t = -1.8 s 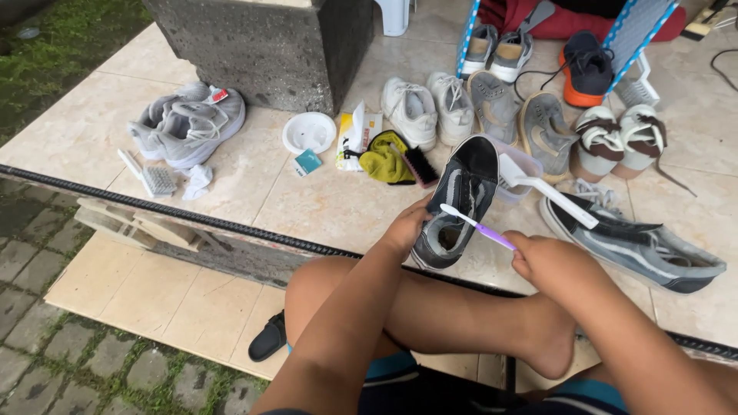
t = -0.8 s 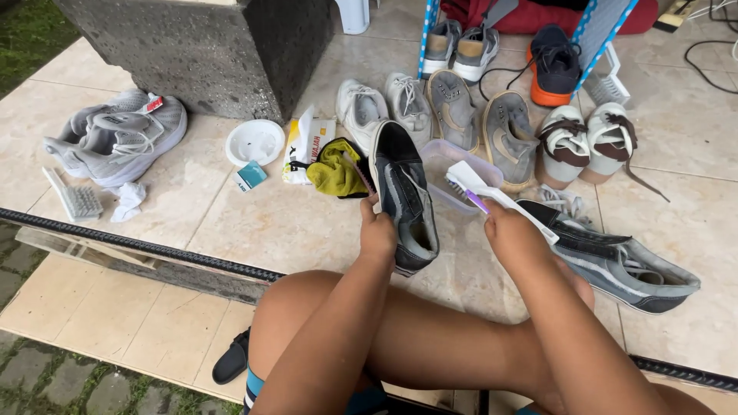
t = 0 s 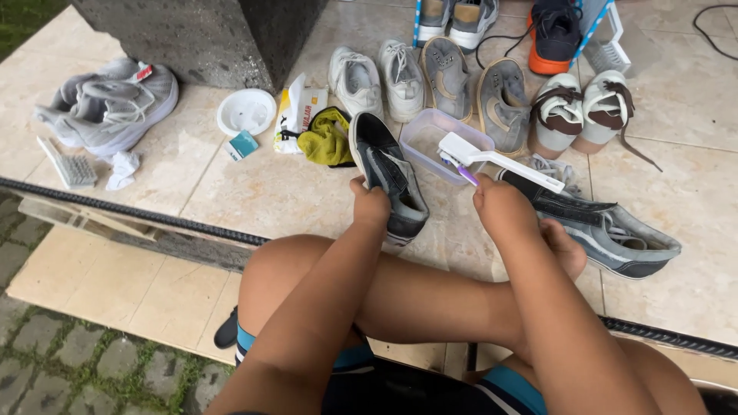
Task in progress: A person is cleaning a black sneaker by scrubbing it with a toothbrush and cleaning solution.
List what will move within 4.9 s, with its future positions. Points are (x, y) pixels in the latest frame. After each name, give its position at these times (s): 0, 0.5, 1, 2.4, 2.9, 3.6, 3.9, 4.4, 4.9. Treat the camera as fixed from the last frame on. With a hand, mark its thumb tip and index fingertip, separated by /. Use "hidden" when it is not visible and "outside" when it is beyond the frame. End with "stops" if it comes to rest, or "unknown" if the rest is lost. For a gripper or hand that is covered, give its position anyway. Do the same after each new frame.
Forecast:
black and grey sneaker: (387, 175) (392, 178) (393, 181) (388, 167) (374, 116) (402, 120) (401, 123) (376, 119) (378, 120)
purple and white toothbrush: (462, 171) (458, 163) (448, 163) (438, 203) (456, 161) (459, 166) (467, 162) (453, 157) (459, 161)
left hand: (373, 193)/(365, 178) (373, 181)/(372, 184) (373, 190)/(379, 198) (373, 176)/(364, 172) (379, 170)/(354, 141) (385, 173)/(373, 153) (378, 171)/(375, 158) (364, 168)/(358, 159) (365, 171)/(360, 162)
right hand: (480, 192)/(478, 181) (473, 175)/(472, 164) (470, 183)/(463, 167) (472, 218)/(456, 199) (477, 188)/(472, 169) (479, 190)/(475, 173) (489, 192)/(486, 173) (459, 181)/(463, 178) (479, 183)/(476, 181)

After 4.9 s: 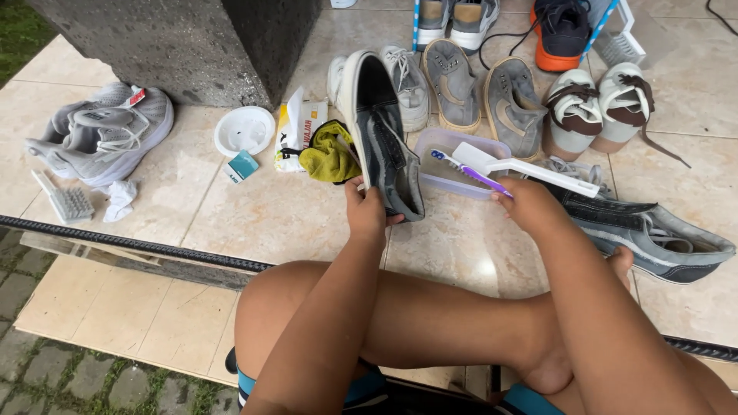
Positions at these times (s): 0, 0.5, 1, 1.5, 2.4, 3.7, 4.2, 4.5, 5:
black and grey sneaker: (383, 136) (412, 139) stops
purple and white toothbrush: (472, 173) (477, 169) (466, 180) (462, 180) (464, 169) (434, 199) (442, 188) (425, 209) (429, 205)
left hand: (372, 191)/(367, 181) (386, 192)/(382, 178) (386, 196)/(381, 179) (400, 199)/(384, 183) (411, 203)/(380, 182) (414, 208)/(380, 181) (417, 210)/(380, 181) (418, 210)/(381, 181) (423, 210)/(382, 181)
right hand: (495, 196)/(491, 193) (498, 194)/(496, 177) (484, 196)/(483, 186) (484, 197)/(478, 184) (488, 200)/(486, 179) (464, 214)/(469, 210) (468, 207)/(475, 205) (452, 220)/(460, 216) (455, 219)/(463, 214)

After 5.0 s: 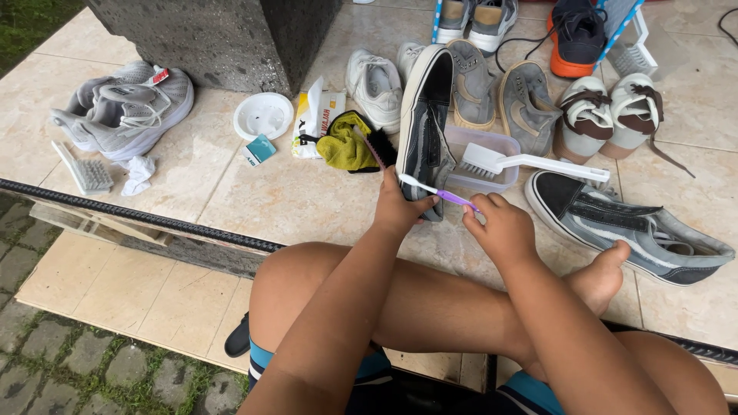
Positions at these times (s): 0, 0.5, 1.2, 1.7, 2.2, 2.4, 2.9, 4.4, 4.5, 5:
black and grey sneaker: (426, 129) (419, 130) (403, 138) (409, 136) (411, 137) stops
purple and white toothbrush: (442, 194) (455, 185) (430, 187) (446, 196) (446, 201) (468, 165) (488, 168) (485, 170) (480, 167) (490, 149)
left hand: (437, 197)/(398, 169) (430, 187)/(395, 168) (422, 187)/(398, 179) (433, 193)/(402, 178) (431, 193)/(402, 177) (425, 189)/(393, 174) (417, 183)/(392, 168) stops
right hand: (466, 208)/(474, 205) (476, 205)/(483, 207) (460, 213)/(449, 192) (471, 212)/(461, 201) (467, 214)/(456, 202) (500, 196)/(490, 180) (499, 192)/(500, 183) (518, 177)/(508, 173) (506, 182)/(505, 180) (507, 187)/(503, 173)

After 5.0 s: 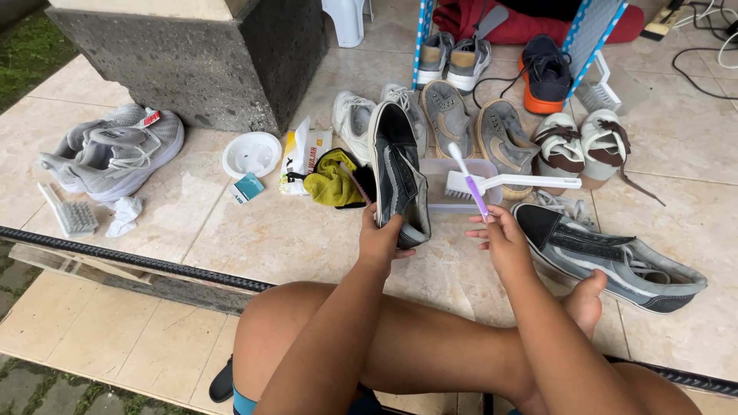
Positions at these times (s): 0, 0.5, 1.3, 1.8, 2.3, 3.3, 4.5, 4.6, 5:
purple and white toothbrush: (472, 184) (466, 203) (481, 191) (468, 207) (438, 212) (417, 218) (433, 230) (428, 228) (426, 222)
right hand: (490, 220)/(485, 207) (470, 233)/(463, 243) (476, 231)/(469, 229) (472, 235)/(470, 247) (464, 241)/(463, 249) (439, 238)/(448, 246) (465, 253)/(474, 268) (457, 253)/(466, 270) (447, 247)/(454, 265)

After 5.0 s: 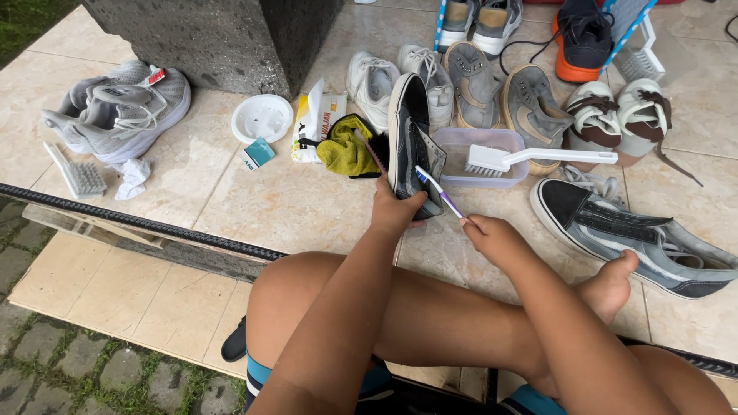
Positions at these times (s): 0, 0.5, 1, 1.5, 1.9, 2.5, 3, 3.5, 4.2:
purple and white toothbrush: (443, 195) (447, 197) (450, 204) (484, 177) (487, 176) (482, 175) (479, 179) (480, 182) (448, 200)
left hand: (427, 194)/(392, 177) (434, 197)/(390, 175) (442, 197)/(390, 175) stops
right hand: (463, 222)/(469, 240) (468, 221)/(479, 235) (482, 227)/(486, 240) (506, 203)/(513, 191) (508, 191)/(506, 176) (498, 195)/(502, 176) (500, 194)/(499, 185) (493, 205)/(492, 198) (469, 218)/(469, 209)

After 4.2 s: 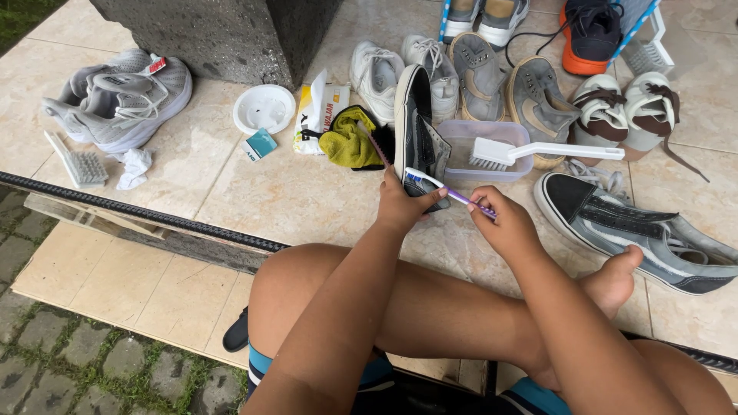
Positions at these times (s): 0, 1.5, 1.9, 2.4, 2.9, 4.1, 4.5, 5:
purple and white toothbrush: (452, 194) (450, 196) (452, 199) (455, 199) (453, 197) (460, 190) (491, 170) (493, 168)
right hand: (473, 211)/(473, 203) (475, 215)/(468, 198) (480, 215)/(467, 197) (490, 220)/(477, 205) (477, 220)/(468, 203) (480, 213)/(475, 195) (502, 202)/(507, 190) (508, 185)/(503, 171)

